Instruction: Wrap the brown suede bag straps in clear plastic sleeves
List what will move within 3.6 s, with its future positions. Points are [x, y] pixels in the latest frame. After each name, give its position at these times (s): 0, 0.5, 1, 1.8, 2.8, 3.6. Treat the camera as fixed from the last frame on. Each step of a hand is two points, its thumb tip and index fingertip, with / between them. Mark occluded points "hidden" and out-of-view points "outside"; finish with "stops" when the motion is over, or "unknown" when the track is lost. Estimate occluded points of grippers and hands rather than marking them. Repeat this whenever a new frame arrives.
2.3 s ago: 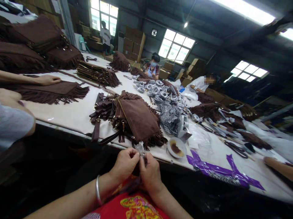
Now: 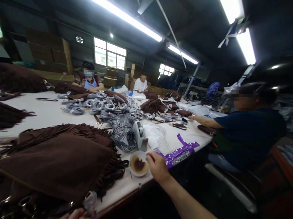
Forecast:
brown suede fringed bag with strap: hidden hidden [65, 164] [50, 180] [56, 179] [54, 181]
clear plastic sleeve: hidden [154, 141] [147, 160] outside outside outside
right hand: [148, 158]/[145, 159] [157, 146]/[156, 147] [150, 161]/[150, 165] outside outside outside

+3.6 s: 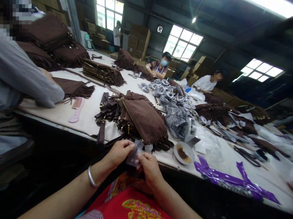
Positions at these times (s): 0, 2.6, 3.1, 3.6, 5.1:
clear plastic sleeve: [135, 153] [139, 144] [140, 145] [140, 145] [136, 149]
right hand: [138, 153]/[137, 161] [200, 136]/[196, 133] [198, 130]/[196, 133] [197, 142]/[195, 143] [138, 151]/[135, 153]

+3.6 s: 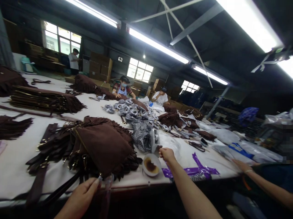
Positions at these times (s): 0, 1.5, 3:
brown suede fringed bag with strap: [104, 145] [103, 147] [98, 153]
clear plastic sleeve: [99, 179] [95, 187] [93, 192]
left hand: [103, 179]/[99, 189] [92, 188]/[95, 194] [95, 196]/[95, 207]
right hand: [160, 150]/[159, 152] [98, 189]/[95, 193] [94, 191]/[92, 193]

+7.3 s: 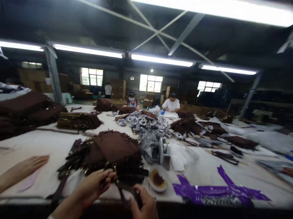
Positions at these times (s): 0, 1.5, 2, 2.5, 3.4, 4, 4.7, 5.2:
brown suede fringed bag with strap: [114, 149] hidden hidden [108, 148] [109, 148] [108, 149] [106, 151] [107, 151]
clear plastic sleeve: hidden hidden [182, 161] [140, 168] [109, 188] [114, 195] [113, 208] [110, 211]

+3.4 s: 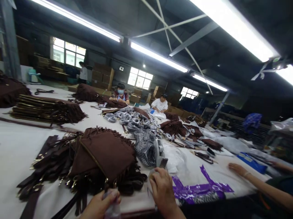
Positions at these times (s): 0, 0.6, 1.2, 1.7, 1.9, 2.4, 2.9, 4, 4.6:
brown suede fringed bag with strap: [108, 152] [106, 153] [108, 157] [107, 157] [107, 157] [107, 157] [106, 157] [103, 154] [100, 155]
clear plastic sleeve: [112, 206] [118, 214] outside outside outside outside [98, 206] [99, 183] [98, 190]
left hand: [119, 189]/[118, 200] [116, 203]/[115, 202] [111, 199]/[109, 206] [116, 202]/[114, 208] [115, 202]/[111, 208] [109, 204]/[108, 210] [99, 195]/[99, 201] [103, 186]/[98, 197] [101, 190]/[96, 203]
right hand: [151, 181]/[151, 183] [120, 195]/[119, 200] [117, 216]/outside outside outside [113, 204]/[111, 208] [105, 201]/[104, 212] [103, 191]/[105, 190] [100, 188]/[102, 189]

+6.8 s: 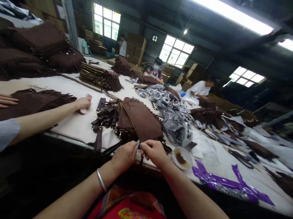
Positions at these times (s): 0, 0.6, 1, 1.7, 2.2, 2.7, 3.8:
left hand: [137, 147]/[136, 150] [131, 148]/[136, 139] [134, 146]/[132, 149] [133, 145]/[131, 139] [133, 146]/[134, 145] [136, 142]/[135, 149] [135, 145]/[131, 153]
right hand: [141, 144]/[140, 151] [138, 143]/[138, 150] [139, 144]/[135, 143] [137, 141]/[140, 130] [138, 143]/[142, 132] [138, 145]/[143, 135] [137, 143]/[131, 144]

